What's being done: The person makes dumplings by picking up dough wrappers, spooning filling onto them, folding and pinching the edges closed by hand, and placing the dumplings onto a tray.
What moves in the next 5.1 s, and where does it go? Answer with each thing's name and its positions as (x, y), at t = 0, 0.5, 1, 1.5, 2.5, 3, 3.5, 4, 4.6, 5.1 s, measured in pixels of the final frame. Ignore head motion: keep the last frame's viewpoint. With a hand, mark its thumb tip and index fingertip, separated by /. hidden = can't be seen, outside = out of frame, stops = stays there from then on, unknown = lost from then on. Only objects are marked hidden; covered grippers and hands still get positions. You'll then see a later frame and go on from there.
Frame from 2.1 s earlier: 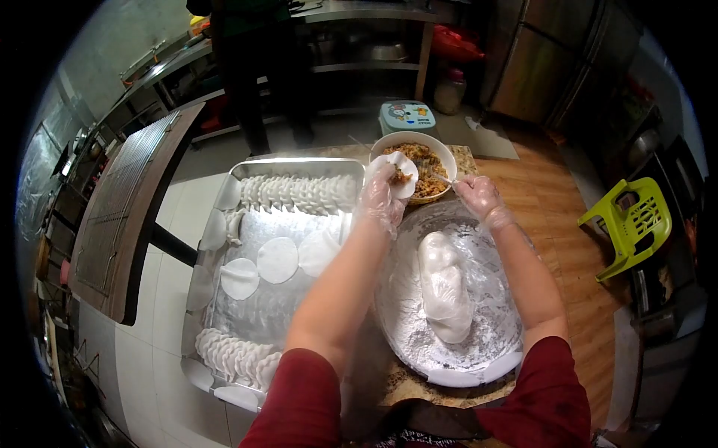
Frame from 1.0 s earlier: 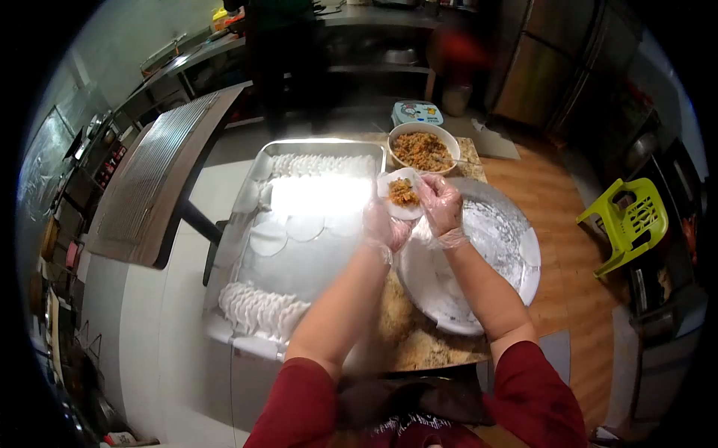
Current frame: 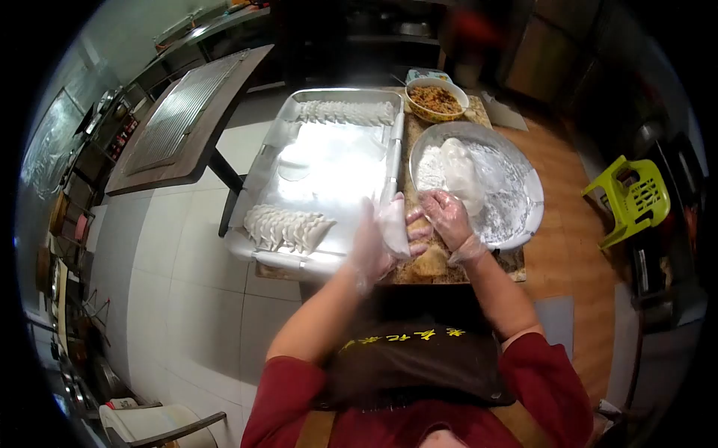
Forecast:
white dumpling wrapper with filling: (394, 226) (404, 246) (410, 254) (408, 224) (400, 222) (409, 236) (408, 226) (392, 216) stops
left hand: (361, 197)/(406, 195) (404, 247)/(412, 231) (408, 262)/(405, 231) (403, 236)/(398, 200) (412, 243)/(411, 216) (416, 252)/(416, 241) (419, 248)/(416, 231) (398, 224)/(396, 208) (393, 218)/(392, 206) (397, 221)/(398, 213)
right hand: (423, 195)/(414, 197) (423, 229)/(418, 233) (412, 240)/(409, 246) (426, 218)/(423, 215) (412, 218)/(412, 215) (407, 220)/(405, 217) (425, 204)/(419, 192) (413, 232)/(408, 229) (419, 225)/(413, 225) (417, 231)/(411, 226)

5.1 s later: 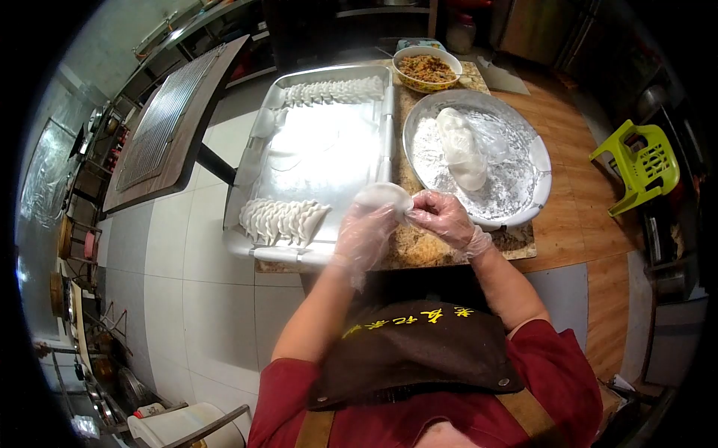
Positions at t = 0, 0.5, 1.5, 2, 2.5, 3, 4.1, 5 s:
white dumpling wrapper with filling: (385, 198) (392, 206) (407, 224) (408, 223) (412, 235) (413, 253) (357, 219) (314, 225)
left hand: (389, 208)/(389, 199) (405, 214)/(410, 215) (411, 228)/(416, 216) (403, 220)/(411, 208) (414, 232)/(420, 219) (411, 246)/(405, 205) (342, 204)/(358, 199) (260, 274)/(264, 263)
right hand: (413, 215)/(407, 209) (413, 211)/(408, 203) (419, 205)/(414, 209) (423, 202)/(417, 206) (419, 213)/(416, 220) (409, 226)/(407, 228) (374, 232)/(375, 210) (333, 210)/(324, 207)

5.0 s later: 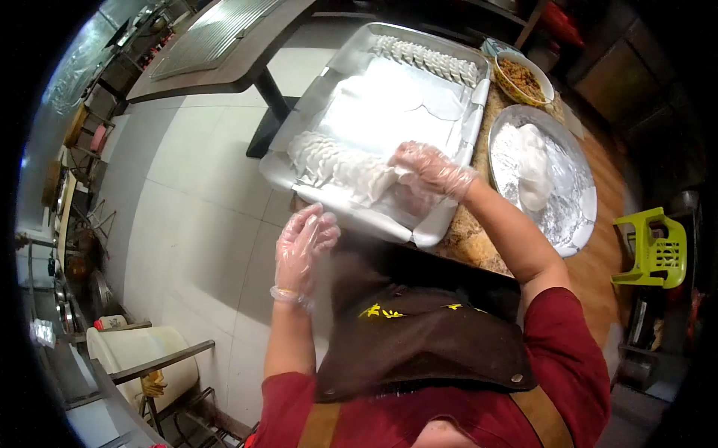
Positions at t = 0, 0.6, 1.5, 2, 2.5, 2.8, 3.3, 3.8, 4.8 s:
white dumpling wrapper: (432, 227) (429, 229) (480, 174) (482, 103) (507, 80) (513, 81) (519, 78) (517, 73) (488, 128)
metal spoon: hidden hidden hidden (544, 95) (545, 88) (542, 99) (546, 89) (543, 79) (549, 99)
left hand: (311, 217)/(315, 206) (342, 214)/(351, 204) (438, 134)/(487, 154) (478, 113)/(482, 97) (495, 58)/(510, 66) (500, 56)/(514, 68) (503, 51)/(520, 66) (497, 54)/(519, 59) (461, 103)/(489, 106)
right hand: (401, 175)/(393, 168) (439, 214)/(438, 209) (514, 136)/(513, 129) (553, 102)/(556, 106) (558, 97)/(557, 97) (551, 110)/(550, 111) (556, 97)/(556, 101) (554, 91)/(554, 96) (505, 126)/(506, 119)

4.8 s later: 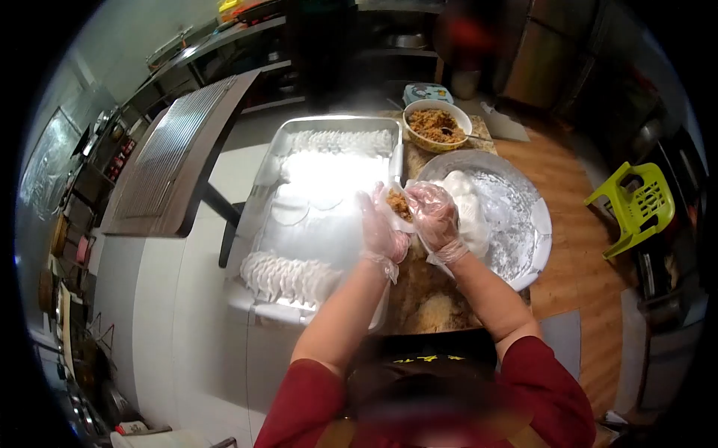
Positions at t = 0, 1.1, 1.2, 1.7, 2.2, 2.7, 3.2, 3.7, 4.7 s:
white dumpling wrapper: (398, 206) (401, 309) (403, 298) (404, 303) (395, 279) (390, 284) (393, 284) (399, 290) (392, 275)
left hand: (364, 193)/(396, 181) (396, 286)/(426, 283) (404, 304)/(414, 281) (412, 316)/(409, 275) (392, 310)/(389, 251) (411, 301)/(407, 277) (412, 307)/(409, 267) (404, 308)/(387, 258) (396, 290)/(385, 259)
right hand: (412, 199)/(411, 192) (422, 279)/(415, 282) (422, 279)/(417, 279) (409, 296)/(409, 298) (418, 269)/(416, 268) (403, 301)/(405, 277) (405, 280)/(406, 277) (400, 284)/(395, 274) (413, 294)/(411, 294)

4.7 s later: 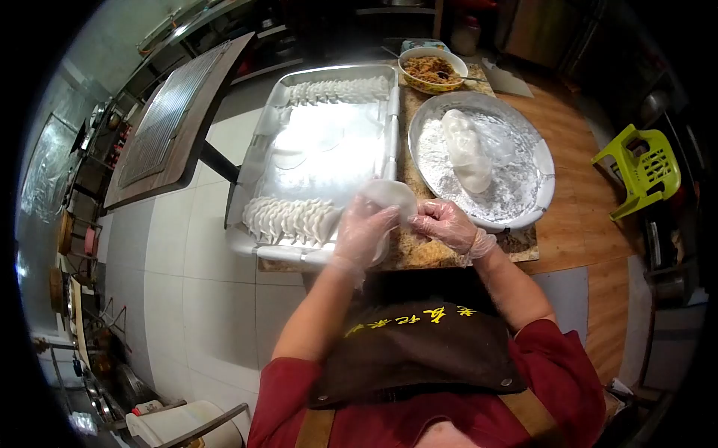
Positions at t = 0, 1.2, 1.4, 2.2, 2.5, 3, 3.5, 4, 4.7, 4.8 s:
white dumpling wrapper: (390, 199) (391, 198) (391, 198) (397, 205) (399, 209) (403, 215) (410, 224) (413, 231) (415, 242) (415, 242)
left hand: (395, 212)/(383, 184) (387, 205)/(387, 190) (393, 208)/(390, 191) (400, 212)/(398, 198) (401, 217)/(403, 196) (408, 226)/(410, 203) (409, 223)/(413, 210) (414, 226)/(421, 212) (418, 234)/(427, 216) (419, 235)/(429, 216)
right hand: (414, 218)/(412, 221) (420, 213)/(417, 208) (417, 214)/(413, 207) (420, 213)/(415, 206) (423, 213)/(417, 207) (420, 215)/(414, 209) (420, 216)/(414, 213) (420, 216)/(418, 220) (417, 222)/(412, 224) (415, 223)/(411, 224)

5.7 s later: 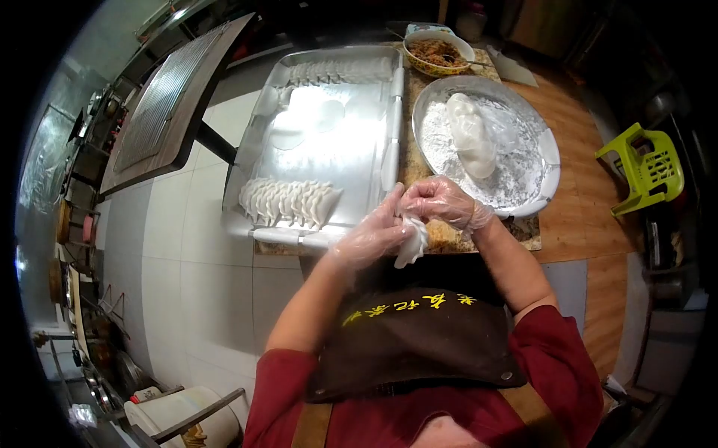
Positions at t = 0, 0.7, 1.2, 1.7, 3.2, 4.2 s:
white dumpling wrapper: (412, 237) (324, 206) (333, 212) (342, 206) hidden hidden
round white dough wrapper: (322, 239) (322, 239) (322, 239) (332, 251) (378, 135) (418, 53)
left hand: (410, 231)/(407, 192) (284, 222)/(276, 206) (306, 260)/(299, 248) (316, 240)/(314, 245) (328, 122)/(375, 120) (391, 38)/(418, 41)
right hand: (413, 203)/(406, 206) (343, 215)/(326, 191) (338, 219)/(328, 202) (400, 236)/(396, 223) (466, 54)/(475, 50) (472, 55)/(473, 59)

